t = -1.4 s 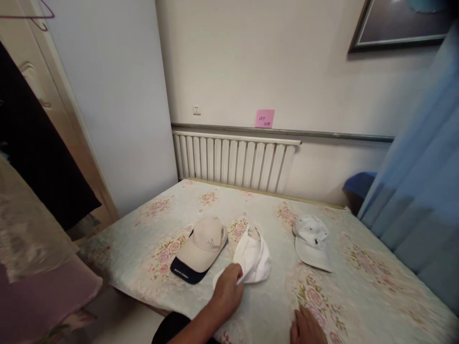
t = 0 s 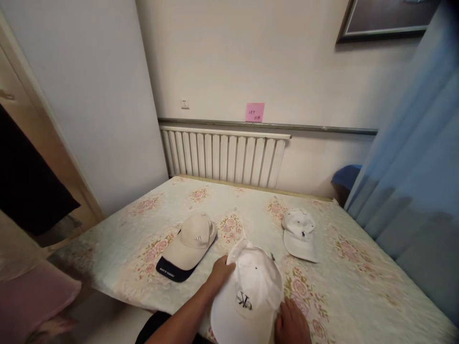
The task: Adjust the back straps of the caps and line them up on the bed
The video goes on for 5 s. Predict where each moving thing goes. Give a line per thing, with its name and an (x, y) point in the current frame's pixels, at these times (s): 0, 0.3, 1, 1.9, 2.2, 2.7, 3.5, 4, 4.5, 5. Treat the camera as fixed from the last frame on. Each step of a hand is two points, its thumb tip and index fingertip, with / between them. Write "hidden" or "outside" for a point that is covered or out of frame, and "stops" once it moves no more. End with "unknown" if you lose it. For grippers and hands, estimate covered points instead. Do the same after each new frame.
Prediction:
white cap with CK logo: hidden (252, 298) (251, 307) (252, 321) (251, 323) (249, 326) (254, 280) (246, 287) (242, 292) (238, 295)

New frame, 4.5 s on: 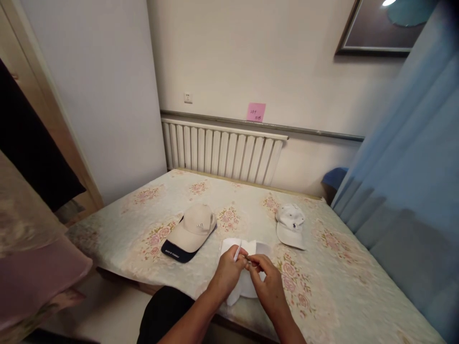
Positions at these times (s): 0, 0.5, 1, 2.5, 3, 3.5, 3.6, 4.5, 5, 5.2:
white cap with CK logo: (242, 266) (238, 269) (237, 276) (255, 273) (260, 235) (253, 244) (251, 246) (251, 250) stops
left hand: (245, 261)/(247, 257) (247, 261)/(251, 265) (238, 259)/(239, 267) (244, 204)/(243, 212) (251, 189)/(251, 195) (257, 260)/(255, 269) (259, 268)/(258, 276) (261, 275)/(259, 284) stops
right hand: (251, 265)/(247, 260) (251, 262)/(251, 263) (248, 259)/(249, 258) (294, 247)/(298, 243) (291, 222)/(296, 222) (279, 261)/(280, 258) (278, 264)/(278, 262) (276, 269)/(276, 267) (273, 272)/(273, 271) (271, 273)/(273, 272)

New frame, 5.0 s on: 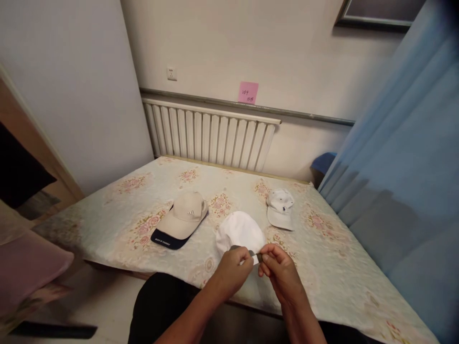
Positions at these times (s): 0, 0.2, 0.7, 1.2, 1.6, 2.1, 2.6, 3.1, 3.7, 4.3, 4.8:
left hand: (249, 259)/(247, 268) (250, 260)/(248, 269) (250, 260)/(251, 270) (247, 261)/(249, 264) (248, 267)/(255, 259) (251, 273)/(256, 264) (246, 269)/(250, 268) (245, 266)/(248, 265) (243, 271)/(247, 266) stops
right hand: (262, 254)/(263, 253) (261, 256)/(262, 254) (255, 265)/(256, 253) (255, 267)/(255, 260) (253, 268)/(254, 260) (255, 265)/(254, 262) (258, 263)/(261, 261) (263, 259)/(264, 256) (254, 268)/(251, 271) (248, 261)/(249, 257) (248, 263)/(246, 264)

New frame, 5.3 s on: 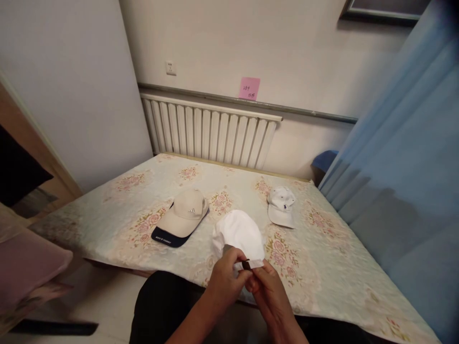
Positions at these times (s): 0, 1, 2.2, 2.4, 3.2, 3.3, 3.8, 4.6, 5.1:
left hand: (244, 272)/(246, 265) (243, 272)/(249, 268) (243, 272)/(247, 268) (244, 274)/(248, 270) (247, 270)/(248, 271) (246, 269)/(247, 270) (245, 272)/(244, 273) (235, 261)/(241, 261) (233, 254)/(227, 233)
right hand: (252, 263)/(249, 262) (263, 264)/(260, 271) (258, 263)/(255, 269) (257, 266)/(255, 269) (253, 267)/(256, 270) (252, 267)/(255, 269) (251, 268)/(255, 271) (257, 260)/(261, 260) (263, 258)/(266, 254)

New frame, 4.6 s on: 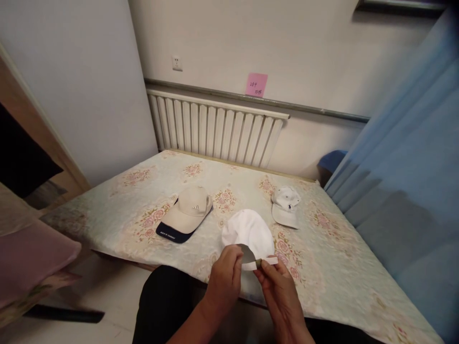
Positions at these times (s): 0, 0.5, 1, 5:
white cap with CK logo: (248, 238) (253, 236) (257, 246) (242, 228)
left hand: (240, 258)/(246, 259) (238, 252)/(232, 230) (234, 228)/(240, 216) (224, 214)/(237, 218)
right hand: (263, 259)/(267, 259) (269, 257)/(271, 254) (287, 236)/(291, 233) (260, 231)/(255, 228)

